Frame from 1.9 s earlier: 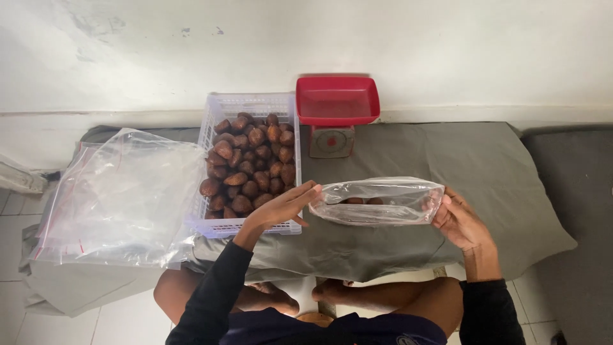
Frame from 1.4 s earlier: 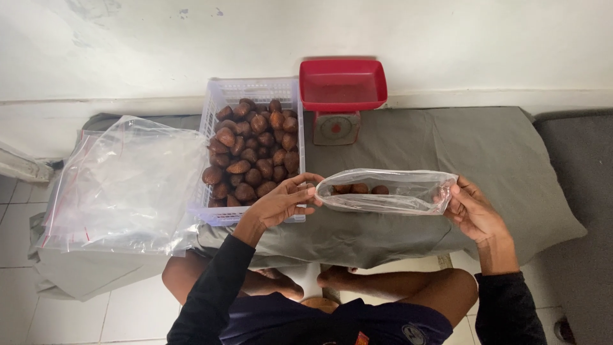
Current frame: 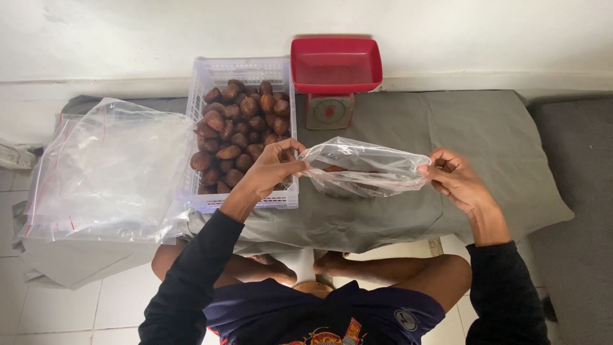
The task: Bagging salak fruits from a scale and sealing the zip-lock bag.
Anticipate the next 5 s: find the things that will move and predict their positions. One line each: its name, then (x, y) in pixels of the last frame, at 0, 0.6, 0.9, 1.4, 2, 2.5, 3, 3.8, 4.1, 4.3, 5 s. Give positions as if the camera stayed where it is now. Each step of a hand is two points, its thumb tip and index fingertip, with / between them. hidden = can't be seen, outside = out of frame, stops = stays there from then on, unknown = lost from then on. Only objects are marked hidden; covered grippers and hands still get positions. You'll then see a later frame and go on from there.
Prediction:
clear zip-lock bag with salak fruits: (366, 171) (378, 171) (381, 170) (385, 169) (385, 165) (395, 169) (390, 173) (397, 186) stops
left hand: (306, 169)/(308, 157) (311, 155)/(320, 145) (310, 157)/(321, 140) (329, 155)/(339, 143) (324, 158)/(330, 145) (338, 163)/(338, 157) (327, 174)/(328, 168) (328, 176)/(332, 173) (328, 176)/(332, 174) (329, 175)/(332, 172) (324, 175)/(327, 173)
right hand: (421, 169)/(430, 168) (460, 174)/(465, 165) (461, 167)/(459, 158) (480, 159)/(464, 157) (468, 132)/(463, 135) (348, 170)/(343, 146) (347, 177)/(346, 173) (335, 178)/(336, 178) (334, 178)/(334, 179) (337, 176)/(336, 177) (341, 178)/(341, 180)

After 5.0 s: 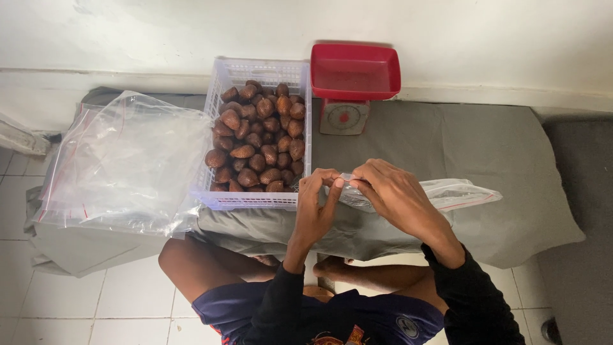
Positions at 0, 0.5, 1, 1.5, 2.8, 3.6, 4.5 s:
left hand: (340, 180)/(343, 179) (344, 184)/(349, 182) (340, 179)/(348, 184) (335, 178)/(346, 180) (357, 179)/(347, 189) (349, 177)/(346, 183) (356, 180)/(353, 186)
right hand: (357, 185)/(356, 187) (349, 190)/(358, 193) (347, 191)/(347, 191) (353, 188)/(352, 192) (362, 190)/(364, 192) (371, 194)/(369, 197) (359, 188)/(366, 191)

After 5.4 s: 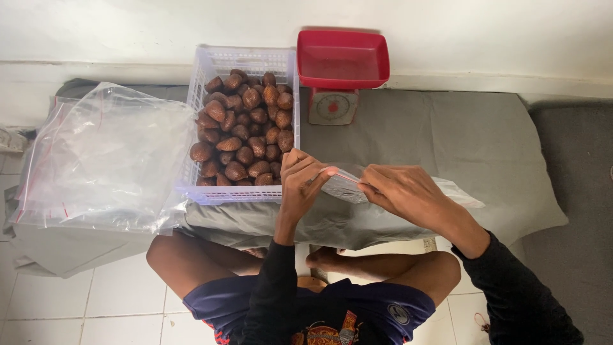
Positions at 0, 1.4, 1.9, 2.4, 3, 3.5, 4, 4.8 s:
clear zip-lock bag with salak fruits: (395, 189) (395, 188) (391, 188) (385, 185) (378, 183) stops
left hand: (336, 168)/(336, 171) (337, 167)/(336, 169) (330, 168)/(330, 171) (323, 162)/(321, 167) (321, 157)/(320, 163) (318, 156)/(326, 159) (317, 163)/(319, 165) (315, 159)/(316, 163)
right hand: (363, 185)/(373, 192) (354, 180)/(360, 185) (364, 186)/(373, 193) (378, 188)/(389, 197) (399, 188)/(407, 196) (393, 188)/(400, 179) (377, 180)/(386, 188) (415, 188)/(429, 201)

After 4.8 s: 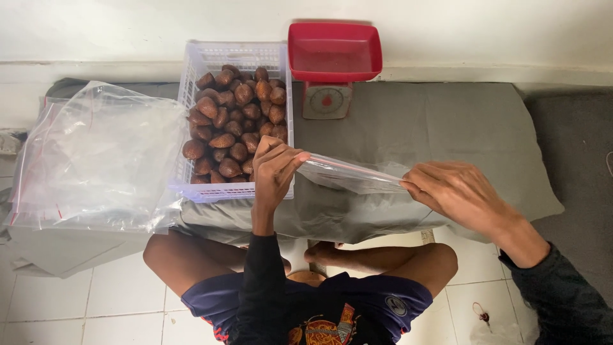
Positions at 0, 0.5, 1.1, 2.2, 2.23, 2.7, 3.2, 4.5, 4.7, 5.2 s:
left hand: (308, 154)/(309, 158) (303, 153)/(303, 160) (381, 180)/(375, 160) (366, 177)/(358, 172) (366, 175)/(355, 172) (351, 171)/(342, 168) (342, 166)/(335, 169) (322, 150)/(330, 143) (318, 150)/(323, 146) (322, 152)/(323, 155)
right hand: (408, 181)/(423, 194) (421, 182)/(431, 188) (414, 181)/(424, 190) (427, 188)/(431, 197) (429, 188)/(433, 198) (438, 188)/(441, 203) (443, 196)/(443, 202) (338, 150)/(331, 140) (338, 153)/(333, 149) (329, 158)/(334, 161)

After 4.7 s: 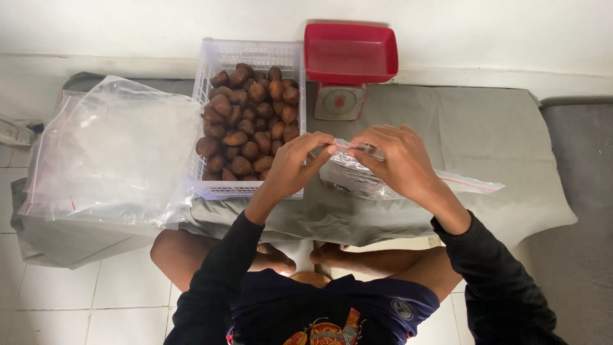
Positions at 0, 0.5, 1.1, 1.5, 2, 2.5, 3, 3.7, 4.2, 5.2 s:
clear zip-lock bag with salak fruits: (395, 174) (395, 178) (393, 181) (389, 182) (391, 186) (386, 185) (385, 182) stops
left hand: (334, 150)/(340, 147) (339, 152)/(339, 155) (344, 153)/(344, 155) (341, 145)/(345, 147) (351, 150)/(348, 155) (343, 159)/(342, 156) (343, 156)/(345, 155) (340, 147)/(339, 149) (341, 147)/(337, 165) (334, 144)/(334, 158)
right hand: (354, 154)/(350, 150) (346, 159)/(351, 162) (351, 161)/(339, 155) (366, 166)/(368, 171) (366, 170)/(373, 168) (352, 164)/(353, 167) (365, 169)/(365, 173) (359, 158)/(357, 151) (350, 162)/(343, 161) (371, 171)/(370, 176)

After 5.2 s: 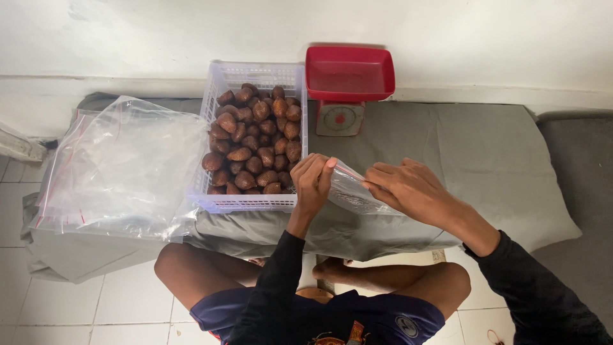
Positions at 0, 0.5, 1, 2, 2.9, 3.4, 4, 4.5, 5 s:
left hand: (334, 159)/(334, 173) (338, 158)/(336, 170) (344, 159)/(343, 174) (357, 164)/(346, 170) (348, 168)/(336, 178) (345, 172)/(332, 180) (334, 167)/(324, 176) (333, 159)/(327, 172) (340, 162)/(334, 174)
right hand: (370, 185)/(369, 190) (367, 186)/(370, 177) (350, 170)/(353, 172) (369, 181)/(370, 182) (379, 193)/(383, 200) (382, 200)/(388, 207) (397, 205)/(403, 212) (402, 206)/(403, 198) (358, 176)/(360, 175)

